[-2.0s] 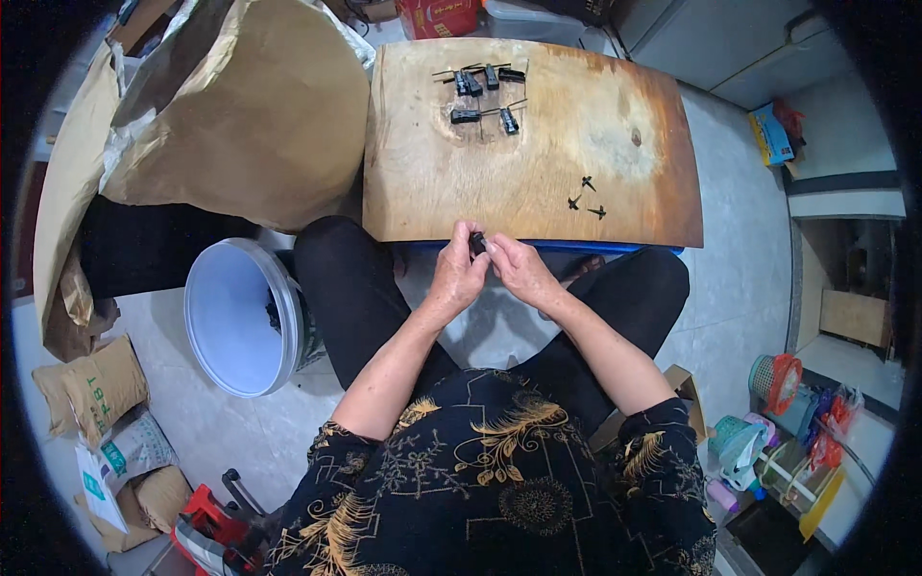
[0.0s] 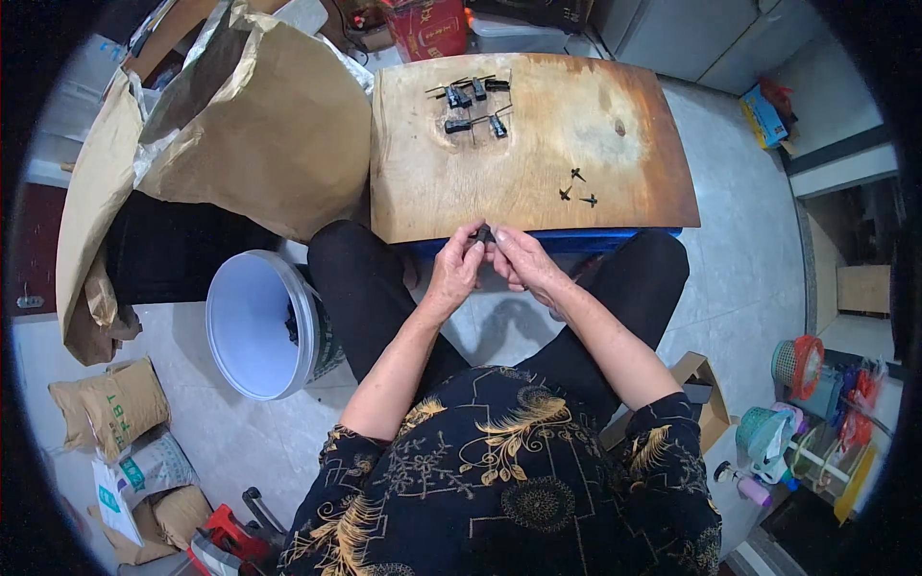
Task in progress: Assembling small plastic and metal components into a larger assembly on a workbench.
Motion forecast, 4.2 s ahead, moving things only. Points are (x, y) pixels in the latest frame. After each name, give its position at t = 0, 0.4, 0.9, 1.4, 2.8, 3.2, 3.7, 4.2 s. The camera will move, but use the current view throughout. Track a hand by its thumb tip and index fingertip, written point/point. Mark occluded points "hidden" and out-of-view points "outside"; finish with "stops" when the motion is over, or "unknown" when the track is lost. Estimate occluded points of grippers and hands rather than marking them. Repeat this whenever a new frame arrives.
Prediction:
black plastic part with thin stem: (497, 127) (497, 127) (497, 127) (502, 126) (485, 285) (485, 244) (482, 231) (481, 226)
left hand: (483, 246)/(484, 224) (483, 242)/(483, 220) (475, 237)/(473, 215) (303, 255)/(286, 229) (477, 270)/(501, 263) (484, 254)/(489, 229) (497, 245)/(487, 222) (492, 242)/(481, 219)
right hand: (499, 233)/(486, 241) (490, 234)/(479, 236) (482, 228)/(473, 232) (501, 137)/(517, 130) (505, 281)/(487, 261) (507, 254)/(501, 228) (498, 238)/(496, 242) (494, 233)/(499, 245)

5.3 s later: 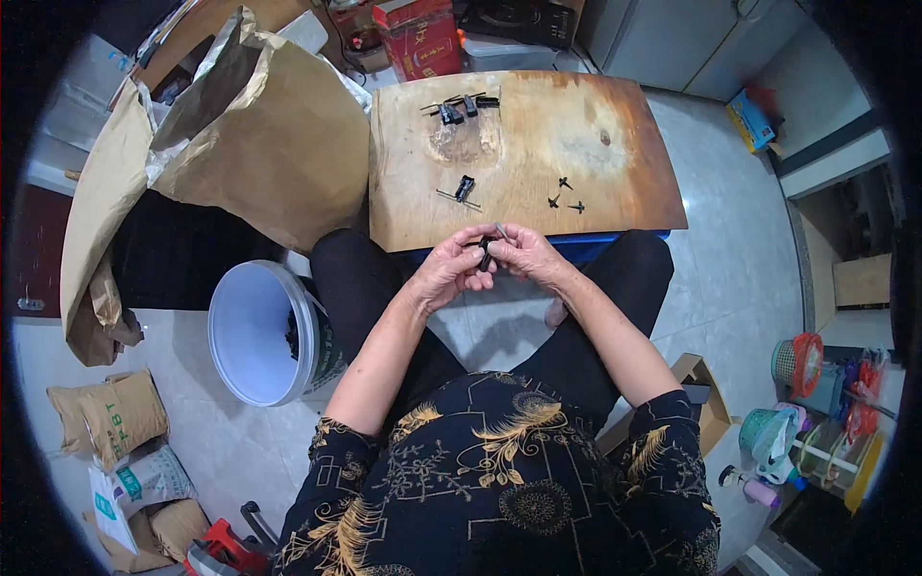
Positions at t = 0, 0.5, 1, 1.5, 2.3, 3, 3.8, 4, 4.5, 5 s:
black plastic part with thin stem: (486, 253) (482, 239) (479, 227) (482, 223) (444, 225) (451, 270) hidden hidden hidden hidden
black plastic part with thin stem: (464, 189) (464, 189) (464, 189) (464, 189) (464, 189) (472, 217) (460, 237) stops
left hand: (482, 251)/(495, 233) (481, 249)/(487, 230) (477, 237)/(480, 220) (479, 234)/(481, 217) (445, 228)/(442, 208) (453, 232)/(455, 224) (472, 246)/(459, 227) (478, 251)/(465, 231) (481, 252)/(468, 234) (473, 249)/(463, 229)
right hand: (489, 246)/(486, 244) (493, 236)/(485, 244) (490, 232)/(478, 237) (486, 229)/(478, 234) (471, 220)/(481, 202) (492, 226)/(494, 230) (485, 240)/(482, 246) (480, 245)/(482, 256) stops

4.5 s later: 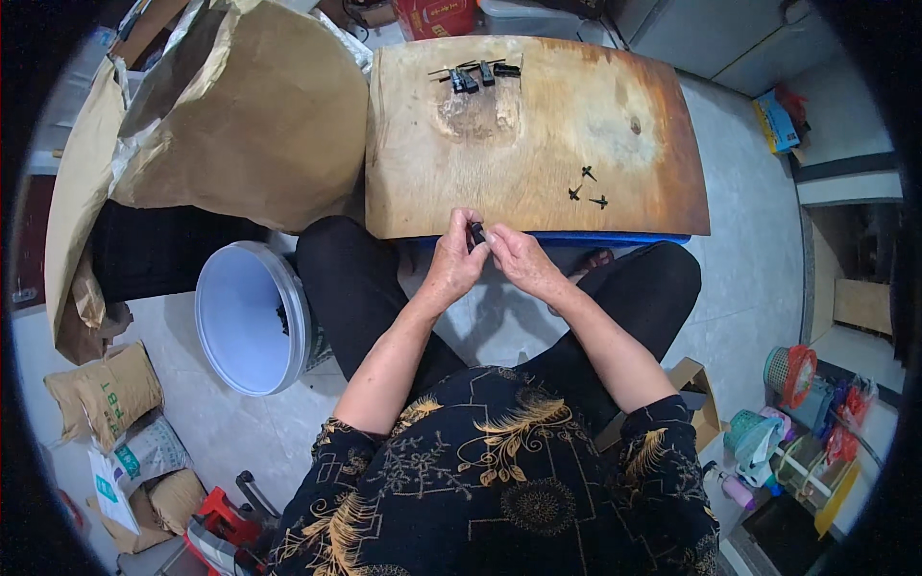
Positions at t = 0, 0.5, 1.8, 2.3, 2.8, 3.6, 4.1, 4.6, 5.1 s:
black plastic part with thin stem: (477, 233) (473, 230) (484, 252) (482, 224) (483, 215) (482, 216) (219, 324) hidden hidden
black plastic part with thin stem: (457, 81) (457, 81) (457, 81) (457, 81) (457, 81) (457, 81) (457, 81) (457, 81) (458, 101)
small metal blade: hidden hidden (507, 224) (496, 222) (485, 220) (485, 220) (485, 220) (538, 142) (541, 140)
left hand: (489, 243)/(475, 222) (480, 237)/(470, 216) (486, 247)/(502, 227) (484, 238)/(486, 209) (482, 229)/(483, 205) (474, 227)/(476, 208) (221, 321)/(202, 307) (432, 130)/(449, 108) (437, 100)/(444, 90)
right hand: (489, 236)/(495, 245) (484, 232)/(490, 243) (496, 239)/(484, 237) (496, 223)/(487, 235) (490, 221)/(477, 219) (478, 217)/(466, 215) (490, 225)/(482, 222) (542, 146)/(531, 148) (541, 148)/(532, 149)

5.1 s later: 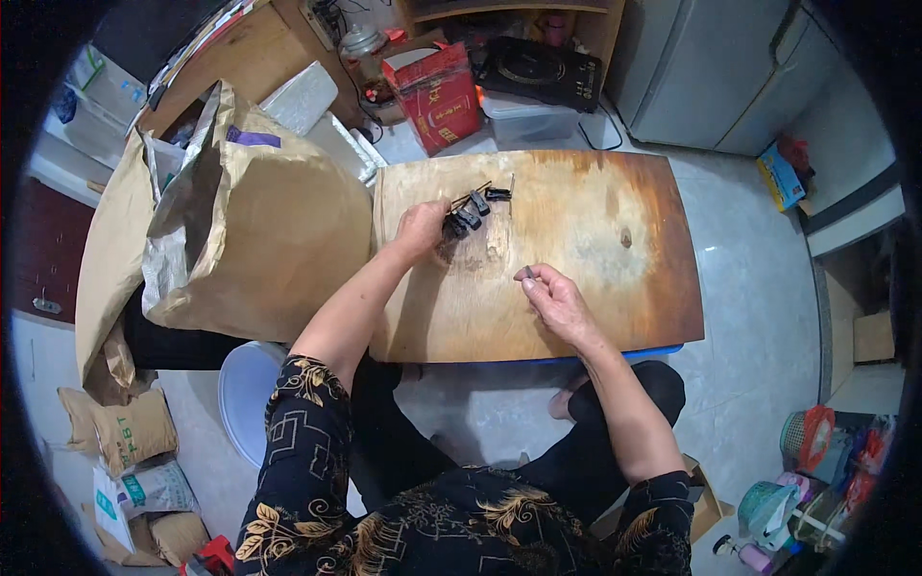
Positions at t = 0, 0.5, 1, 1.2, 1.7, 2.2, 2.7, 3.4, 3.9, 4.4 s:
black plastic part with thin stem: (454, 225) (486, 288) (480, 363) (477, 382) (472, 374) (466, 350) (465, 344) (455, 350) (469, 369) (467, 361)
small metal blade: (524, 274) (513, 306) (500, 342) hidden hidden hidden hidden (470, 348) (489, 354) (484, 350)
left hand: (435, 222)/(442, 212) (471, 296)/(472, 287) (469, 389)/(465, 338) (470, 408)/(472, 346) (476, 391)/(477, 344) (472, 362)/(472, 336) (472, 355)/(473, 332) (460, 358)/(462, 329) (472, 378)/(480, 347) (478, 368)/(475, 346)
right hand: (523, 283)/(517, 281) (485, 305)/(494, 278) (492, 359)/(490, 349) (485, 379)/(485, 369) (480, 375)/(480, 360) (477, 354)/(469, 347) (471, 349)/(465, 342) (468, 355)/(459, 351) (478, 368)/(475, 368) (473, 361)/(473, 364)

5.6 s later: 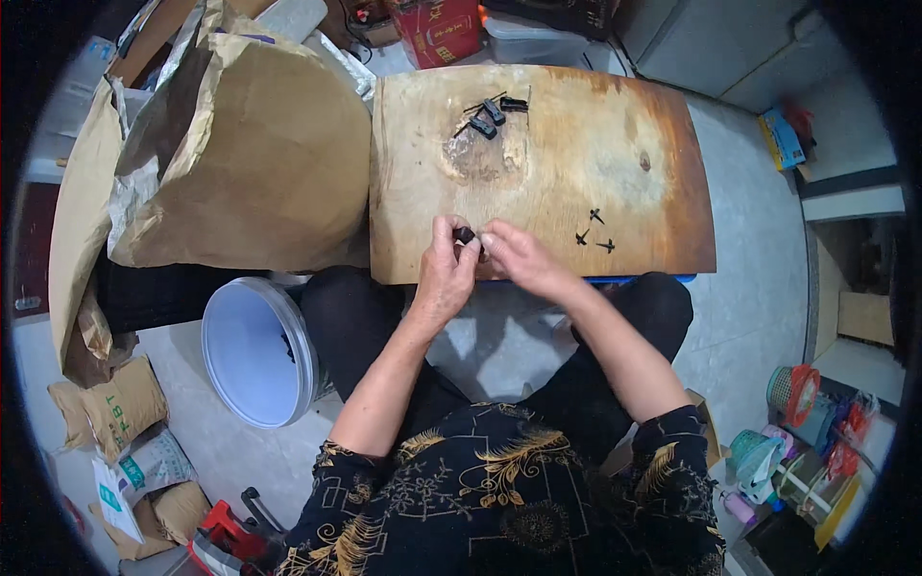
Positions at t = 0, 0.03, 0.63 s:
black plastic part with thin stem: (464, 235) (458, 230) (452, 264)
left hand: (476, 243)/(466, 231) (471, 236)/(463, 230) (451, 223)/(458, 229)
right hand: (488, 239)/(489, 244) (486, 226)/(488, 227) (492, 157)/(498, 147)

